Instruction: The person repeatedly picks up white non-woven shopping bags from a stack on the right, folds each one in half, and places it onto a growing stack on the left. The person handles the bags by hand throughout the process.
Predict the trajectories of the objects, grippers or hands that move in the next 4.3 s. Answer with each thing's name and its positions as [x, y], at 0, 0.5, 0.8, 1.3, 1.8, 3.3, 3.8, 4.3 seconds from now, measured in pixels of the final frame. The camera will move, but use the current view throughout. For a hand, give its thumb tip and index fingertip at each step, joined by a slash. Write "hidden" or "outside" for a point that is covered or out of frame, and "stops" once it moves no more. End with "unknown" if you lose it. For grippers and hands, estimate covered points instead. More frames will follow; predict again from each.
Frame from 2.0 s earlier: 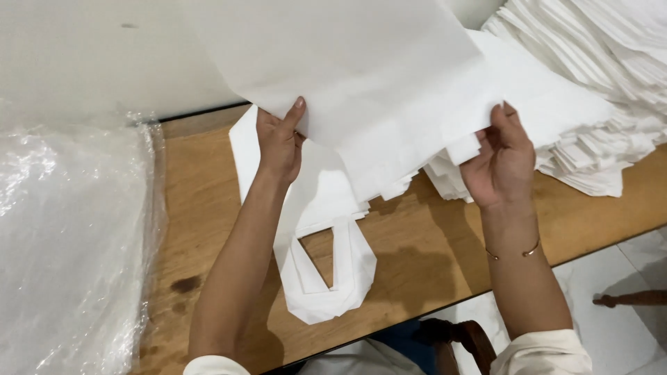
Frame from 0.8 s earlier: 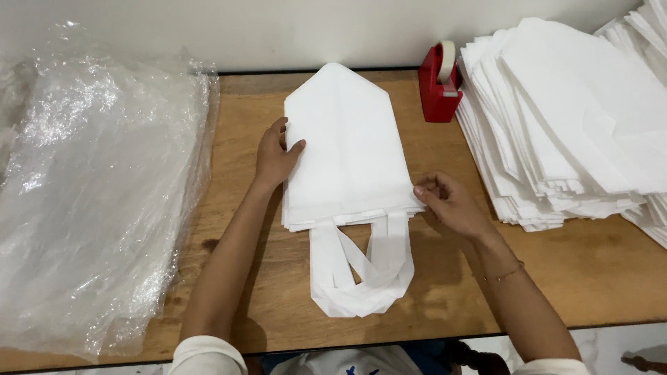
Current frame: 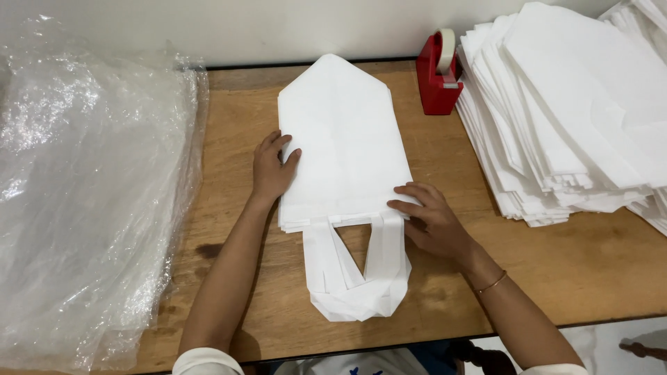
left hand: [298, 151]/[290, 137] [296, 149]/[289, 137] [295, 142]/[284, 134] [302, 152]/[289, 136] [302, 150]/[287, 134] [274, 124]/[273, 122] [280, 159]/[274, 153] [283, 158]/[277, 150]
right hand: [400, 221]/[389, 204] [403, 221]/[390, 207] [414, 199]/[406, 181] [394, 217]/[397, 187] [395, 211]/[400, 182] [406, 120]/[401, 116] [414, 169]/[406, 157] [401, 174]/[396, 158]

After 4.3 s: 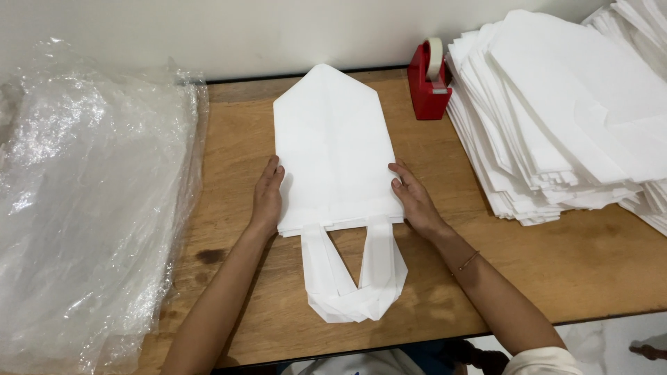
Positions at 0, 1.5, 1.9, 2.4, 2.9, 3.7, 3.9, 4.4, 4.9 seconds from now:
white non-woven bag: [578, 92] [578, 92] [578, 92] [578, 92] [588, 104] [521, 100] [443, 69] [332, 84] [336, 153]
left hand: [279, 166]/[274, 159] [274, 187]/[272, 172] [288, 187]/[265, 167] [493, 174]/[503, 150] [512, 138]/[551, 129] [450, 46]/[360, 26] [396, 61]/[373, 41] [264, 80]/[250, 68] [287, 153]/[264, 127]
right hand: [394, 178]/[389, 163] [399, 181]/[398, 163] [403, 183]/[410, 161] [547, 177]/[587, 146] [554, 188]/[568, 167] outside [623, 153]/[615, 142] [420, 201]/[413, 174] [413, 208]/[420, 217]

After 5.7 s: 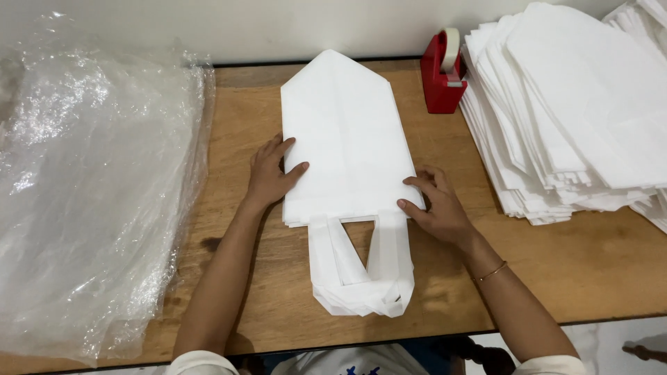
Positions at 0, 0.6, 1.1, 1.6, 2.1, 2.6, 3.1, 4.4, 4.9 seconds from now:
white non-woven bag: [596, 92] [596, 92] [596, 92] [596, 92] [596, 92] [596, 92] [608, 109] [339, 47] [338, 137]
left hand: [308, 163]/[293, 140] [302, 155]/[287, 135] [304, 156]/[286, 135] [311, 169]/[296, 141] [314, 160]/[295, 127] [510, 162]/[534, 128] [536, 158]/[558, 149] [272, 45]/[254, 28] [294, 139]/[274, 130]
right hand: [399, 200]/[404, 180] [394, 210]/[395, 185] [398, 205]/[397, 182] [390, 216]/[388, 183] [417, 196]/[425, 166] [556, 187]/[598, 163] [552, 184]/[566, 173] [438, 190]/[489, 129] [398, 241]/[382, 236]

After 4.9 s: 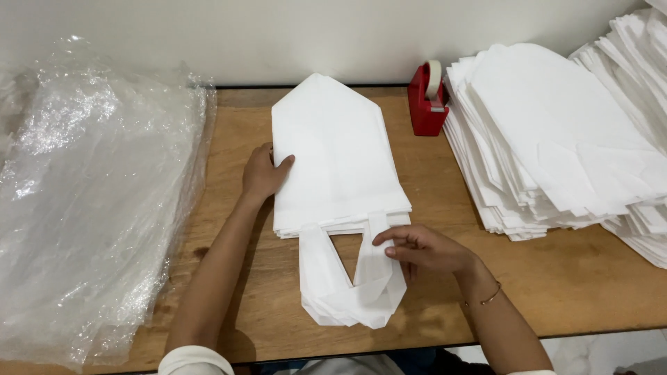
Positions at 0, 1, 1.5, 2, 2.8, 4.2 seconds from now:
right hand: [389, 251]/[374, 247] [391, 200]/[397, 178] [395, 199]/[398, 180] [385, 204]/[397, 177] [384, 207]/[397, 180] [377, 231]/[388, 186]

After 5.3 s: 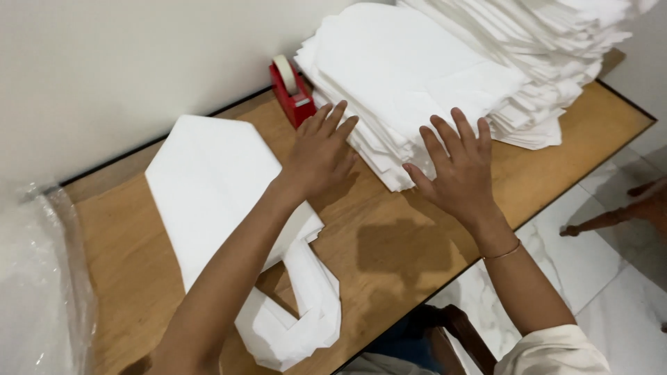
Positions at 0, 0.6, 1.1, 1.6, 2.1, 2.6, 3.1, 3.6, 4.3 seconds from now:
white non-woven bag: [417, 71] [405, 77] [394, 71] [310, 79] [194, 147] [224, 196] [230, 196] [233, 194] [235, 193]
left hand: [356, 157]/[355, 120] [368, 136]/[395, 110] [361, 100]/[350, 61] [208, 119]/[209, 125] [79, 166]/[43, 146] [170, 208]/[138, 195] [164, 209]/[146, 209] [154, 218]/[147, 209] [168, 213]/[159, 206]
right hand: [404, 163]/[421, 131] [424, 162]/[428, 137] [447, 123]/[444, 112] [453, 108]/[433, 88] [304, 210]/[302, 209] [313, 264]/[320, 274] [278, 209]/[285, 189] [283, 196]/[283, 174] [277, 195]/[280, 174]

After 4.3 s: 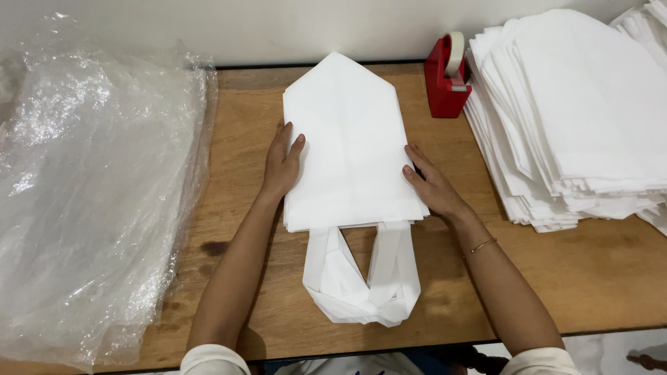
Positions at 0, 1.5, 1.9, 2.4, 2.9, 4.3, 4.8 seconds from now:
white non-woven bag: [596, 96] [596, 96] [596, 96] [596, 96] [596, 96] [596, 96] [609, 107]
left hand: [300, 134]/[289, 124] [297, 129]/[286, 123] [296, 128]/[281, 121] [299, 129]/[284, 123] [300, 128]/[282, 120] [516, 160]/[574, 141] [562, 150]/[580, 134]
right hand: [403, 166]/[407, 148] [408, 167]/[409, 148] [409, 162]/[409, 146] [410, 161]/[408, 147] [408, 158]/[408, 144] [563, 198]/[604, 164] [598, 184]/[603, 171]

